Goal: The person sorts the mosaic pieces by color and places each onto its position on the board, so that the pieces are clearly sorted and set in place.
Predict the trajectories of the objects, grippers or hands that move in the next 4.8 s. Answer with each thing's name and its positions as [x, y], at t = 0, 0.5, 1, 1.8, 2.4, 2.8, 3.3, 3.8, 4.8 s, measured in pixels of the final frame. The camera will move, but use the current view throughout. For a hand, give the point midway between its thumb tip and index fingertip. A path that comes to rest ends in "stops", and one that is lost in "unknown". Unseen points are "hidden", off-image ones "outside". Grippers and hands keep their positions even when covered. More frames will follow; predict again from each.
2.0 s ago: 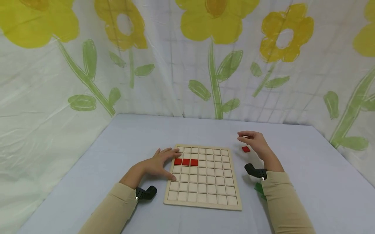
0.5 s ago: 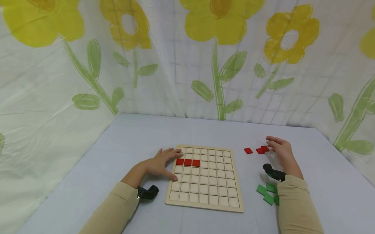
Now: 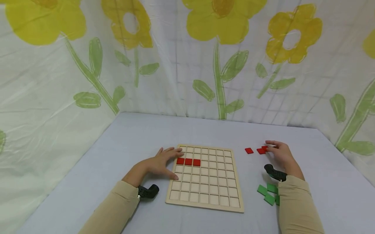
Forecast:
red square tile: [265, 148] [265, 149] [267, 149] [266, 150] [262, 148] [256, 148] [246, 148] [241, 148] [233, 150]
right hand: [264, 145] [264, 148] [265, 150] [264, 151] [260, 149] [254, 149] [245, 150] [239, 150] [231, 151]

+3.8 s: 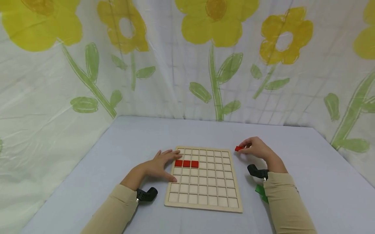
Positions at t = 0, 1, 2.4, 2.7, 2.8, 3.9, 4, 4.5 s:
red square tile: [238, 148] [231, 150] [211, 157] [206, 160] [206, 160] [203, 164] stops
right hand: [237, 150] [228, 152] [208, 159] [204, 162] [204, 162] [201, 166] stops

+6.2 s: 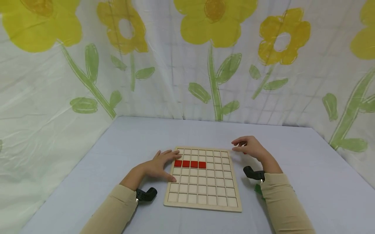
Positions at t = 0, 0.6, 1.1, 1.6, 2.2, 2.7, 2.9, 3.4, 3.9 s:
right hand: [230, 147] [246, 143] [251, 145] [255, 150] [254, 151] stops

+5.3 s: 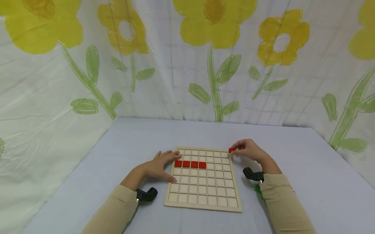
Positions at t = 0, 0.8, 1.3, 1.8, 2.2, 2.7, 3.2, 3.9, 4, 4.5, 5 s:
red square tile: [231, 150] [218, 158] [213, 161] [210, 165] stops
right hand: [229, 153] [215, 159] [210, 163] [207, 166] [207, 167] [210, 163] [223, 154] [243, 148] [244, 149] [244, 152] [243, 152]

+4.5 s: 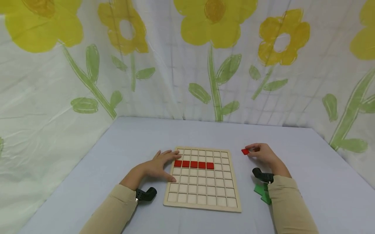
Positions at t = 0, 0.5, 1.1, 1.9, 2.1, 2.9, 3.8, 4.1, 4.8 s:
red square tile: [245, 151] [244, 152] [244, 152] [238, 150] [236, 152] [224, 156] [219, 166] stops
right hand: [244, 152] [243, 153] [243, 154] [237, 152] [234, 154] [222, 158] [217, 166] stops

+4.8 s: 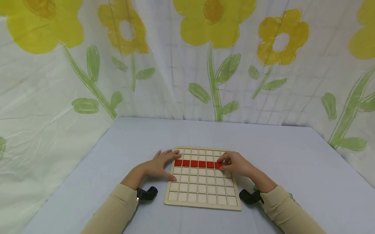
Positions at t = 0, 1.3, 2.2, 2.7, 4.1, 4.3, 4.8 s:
right hand: [216, 166] [235, 168] [265, 181] [280, 189] [288, 198] stops

